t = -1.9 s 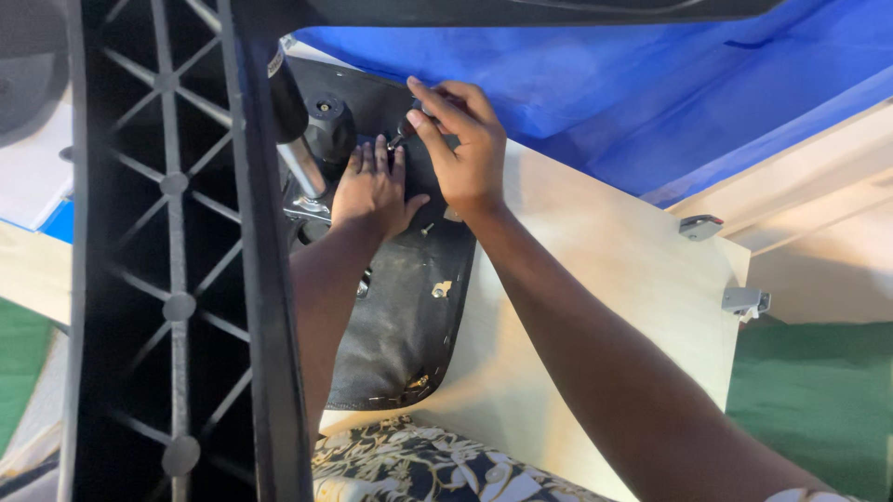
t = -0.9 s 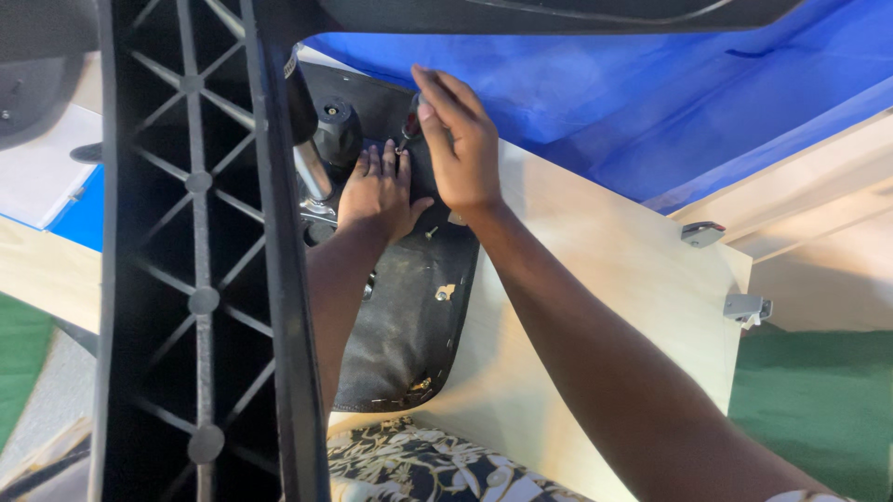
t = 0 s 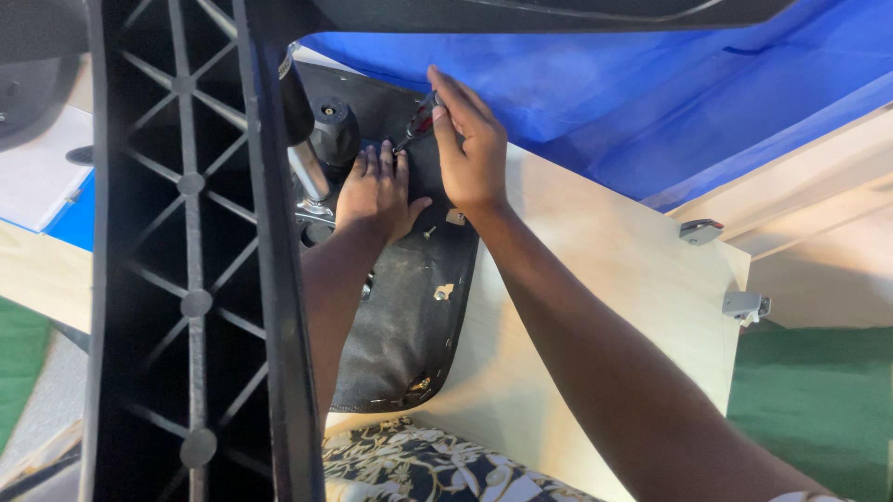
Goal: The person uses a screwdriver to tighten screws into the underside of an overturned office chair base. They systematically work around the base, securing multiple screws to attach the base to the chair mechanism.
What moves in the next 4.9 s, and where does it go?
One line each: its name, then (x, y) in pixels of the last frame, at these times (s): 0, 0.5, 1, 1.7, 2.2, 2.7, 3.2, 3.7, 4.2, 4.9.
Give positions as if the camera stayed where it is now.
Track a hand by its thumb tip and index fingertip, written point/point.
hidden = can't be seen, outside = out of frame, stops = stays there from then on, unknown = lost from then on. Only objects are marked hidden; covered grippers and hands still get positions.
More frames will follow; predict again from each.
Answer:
right hand: (434, 106)/(432, 67) (414, 114)/(409, 79) (414, 115)/(412, 83) (423, 114)/(420, 65) (427, 98)/(422, 74) (431, 102)/(429, 79) (429, 95)/(424, 70) (428, 89)/(424, 63) (424, 91)/(418, 61) (423, 100)/(428, 67)

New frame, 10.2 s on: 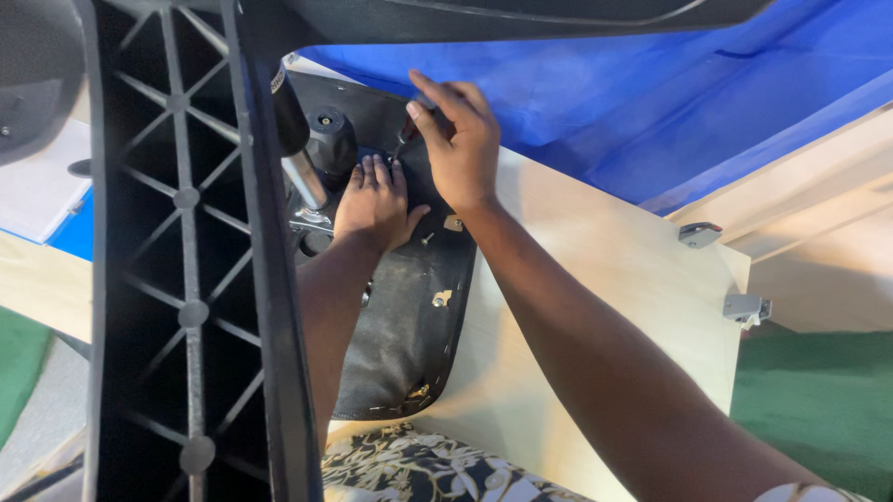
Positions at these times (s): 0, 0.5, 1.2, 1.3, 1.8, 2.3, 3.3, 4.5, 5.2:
right hand: (413, 109)/(417, 75) (417, 109)/(423, 77) (413, 108)/(414, 81) (412, 103)/(422, 75) (414, 106)/(416, 71) (402, 111)/(402, 80) (428, 97)/(435, 63) (418, 95)/(413, 64) (409, 99)/(413, 64)

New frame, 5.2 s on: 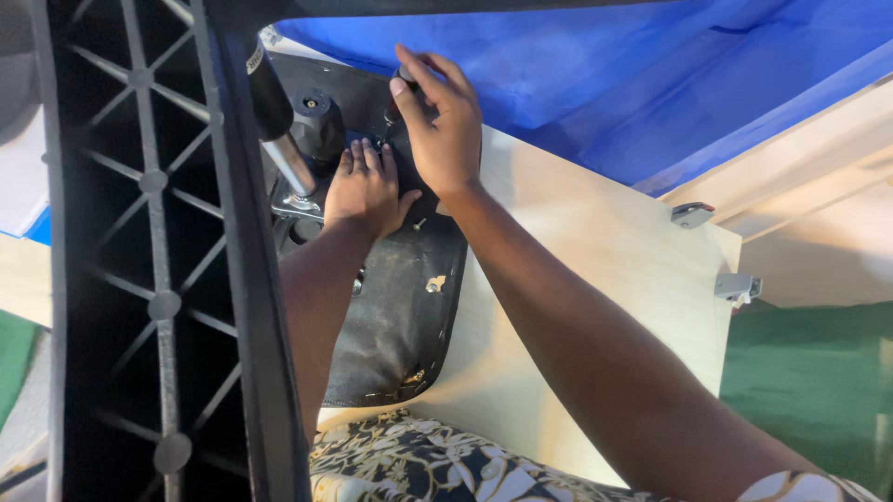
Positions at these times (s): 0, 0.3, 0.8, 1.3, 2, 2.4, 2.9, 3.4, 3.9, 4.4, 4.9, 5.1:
right hand: (397, 84)/(400, 46) (396, 87)/(398, 55) (400, 84)/(401, 51) (398, 79)/(391, 42) (394, 84)/(387, 55) (396, 84)/(400, 53) (404, 81)/(399, 41) (400, 86)/(402, 59) (397, 74)/(396, 48) (399, 69)/(395, 33) (390, 84)/(391, 54) (395, 70)/(386, 34)

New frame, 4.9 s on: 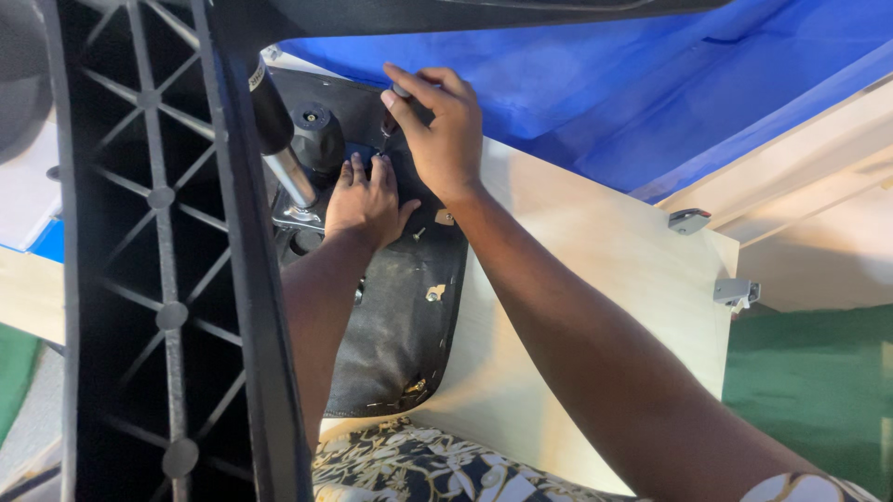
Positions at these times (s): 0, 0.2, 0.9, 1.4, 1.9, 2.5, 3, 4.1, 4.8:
right hand: (390, 100)/(391, 70) (395, 86)/(387, 51) (393, 88)/(391, 53) (395, 94)/(395, 66) (388, 98)/(390, 63) (395, 97)/(393, 68) (397, 92)/(395, 61) stops

